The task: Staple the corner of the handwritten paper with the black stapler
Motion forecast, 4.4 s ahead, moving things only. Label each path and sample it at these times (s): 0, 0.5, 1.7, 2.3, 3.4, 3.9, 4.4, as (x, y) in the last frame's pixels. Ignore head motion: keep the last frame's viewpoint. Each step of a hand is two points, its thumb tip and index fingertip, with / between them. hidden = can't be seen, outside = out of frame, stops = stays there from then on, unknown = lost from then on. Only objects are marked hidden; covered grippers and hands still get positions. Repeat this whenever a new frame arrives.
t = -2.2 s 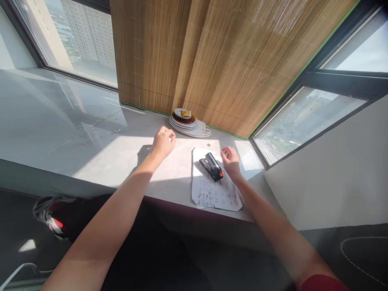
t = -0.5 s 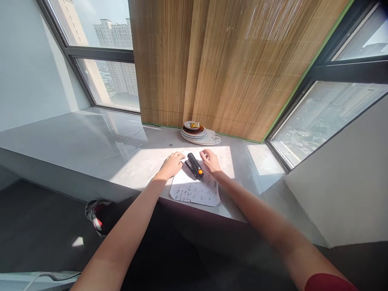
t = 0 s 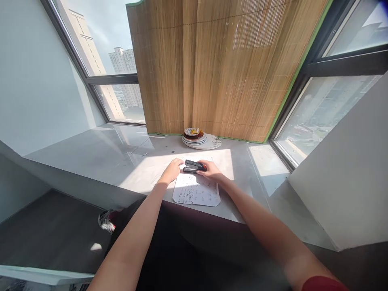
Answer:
black stapler: (193, 167) (195, 168) (194, 164) (201, 158) (191, 177) (196, 175) (196, 175)
left hand: (183, 166)/(185, 165) (180, 161)/(182, 161) (174, 156)/(177, 155) (174, 156)/(178, 156) (190, 170)/(189, 171) (169, 157)/(172, 159) (175, 174)/(182, 170)
right hand: (197, 171)/(195, 165) (207, 164)/(216, 170) (197, 166)/(194, 164) (201, 161)/(201, 158) (189, 173)/(186, 173) (223, 157)/(223, 161) (226, 167)/(223, 163)

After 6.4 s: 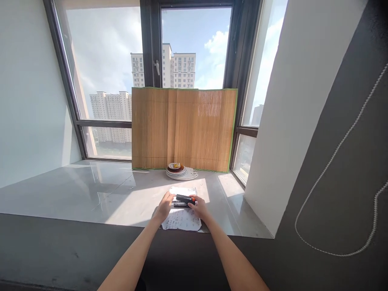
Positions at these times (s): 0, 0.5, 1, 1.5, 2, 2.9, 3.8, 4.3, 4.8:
black stapler: (184, 201) (184, 201) (185, 201) (185, 199) (184, 200) (209, 200) (205, 199) (203, 190) (204, 190)
right hand: (189, 204)/(188, 198) (189, 204)/(188, 199) (189, 204)/(188, 199) (191, 204)/(189, 198) (188, 205)/(188, 199) (215, 204)/(212, 198) (211, 200)/(204, 192) (210, 195)/(201, 186) (210, 193)/(201, 186)

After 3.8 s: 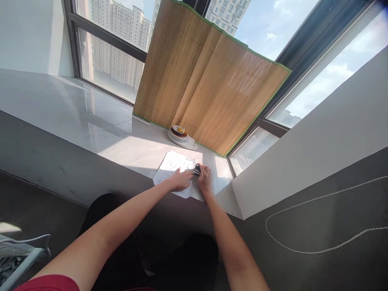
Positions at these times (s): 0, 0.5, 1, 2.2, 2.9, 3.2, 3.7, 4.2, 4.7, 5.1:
black stapler: (197, 170) (197, 162) stops
left hand: (191, 184)/(195, 180) (191, 184)/(195, 180) (192, 184)/(195, 180) (193, 184)/(195, 180) (191, 162)/(194, 161) (191, 163)/(192, 164) (191, 164)/(195, 163) stops
right hand: (202, 173)/(198, 164) (202, 168)/(197, 158) (203, 167)/(197, 158) (202, 167)/(197, 158) (202, 166)/(196, 158) (202, 165)/(197, 156) (202, 163)/(199, 155) (201, 163)/(199, 157) stops

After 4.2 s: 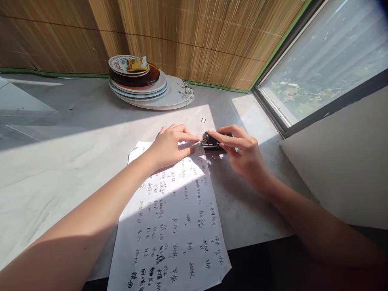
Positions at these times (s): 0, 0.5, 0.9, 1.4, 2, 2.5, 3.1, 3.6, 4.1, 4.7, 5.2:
black stapler: (213, 141) (213, 140) (213, 140) (213, 140) (212, 141) (212, 141) (211, 142) (217, 138) (222, 131) (217, 127) (185, 161)
left hand: (194, 148)/(203, 143) (194, 148)/(203, 143) (194, 148)/(203, 144) (194, 148)/(204, 144) (194, 148)/(203, 145) (193, 148)/(203, 145) (193, 148)/(202, 146) (193, 149)/(199, 141) (194, 150)/(200, 149) (195, 150)/(200, 147) (161, 104)/(163, 113)
right hand: (217, 144)/(206, 133) (220, 141)/(204, 133) (218, 142)/(204, 133) (216, 143)/(204, 130) (217, 143)/(203, 133) (216, 144)/(201, 135) (214, 150)/(197, 137) (217, 146)/(209, 129) (220, 141)/(230, 138) (221, 137)/(230, 137) (187, 178)/(193, 176)

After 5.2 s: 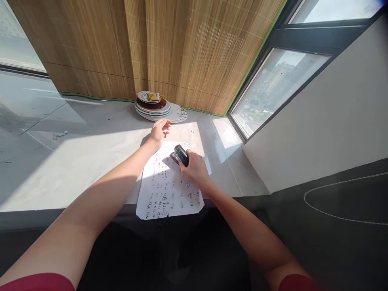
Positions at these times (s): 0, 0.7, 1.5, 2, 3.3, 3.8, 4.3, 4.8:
black stapler: (180, 156) (198, 157) (149, 154) (189, 158) (191, 149) (191, 153) (189, 137) (185, 138)
handwritten paper: (170, 183) (170, 183) (147, 173) (182, 175) stops
left hand: (168, 119)/(169, 124) (157, 110)/(150, 126) (80, 103)/(94, 117) (145, 112)/(141, 121) (175, 140)/(173, 140) stops
right hand: (182, 161)/(185, 160) (192, 138)/(190, 135) (142, 134)/(147, 125) (184, 139)/(185, 131) (188, 135)/(189, 138) (184, 154)/(184, 145) (191, 133)/(191, 122) (186, 138)/(185, 132)

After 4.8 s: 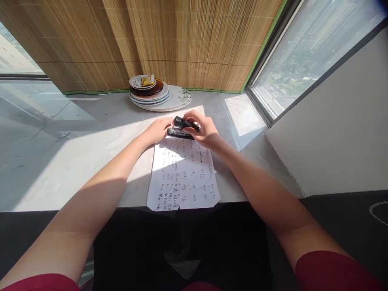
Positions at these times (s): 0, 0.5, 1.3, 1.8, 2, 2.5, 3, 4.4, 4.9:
black stapler: (182, 128) (181, 136) (183, 137) (180, 138) (181, 132) (182, 119) (183, 118) (178, 147) (178, 147)
small strip of staples: hidden hidden hidden hidden hidden hidden (167, 125) (172, 119) (172, 119)
right hand: (183, 128)/(183, 121) (179, 136)/(178, 131) (194, 132)/(200, 129) (179, 142)/(178, 134) (180, 138)/(178, 132) (187, 123)/(179, 122) (187, 122)/(181, 120) (180, 127)/(173, 122) (177, 132)/(170, 126)

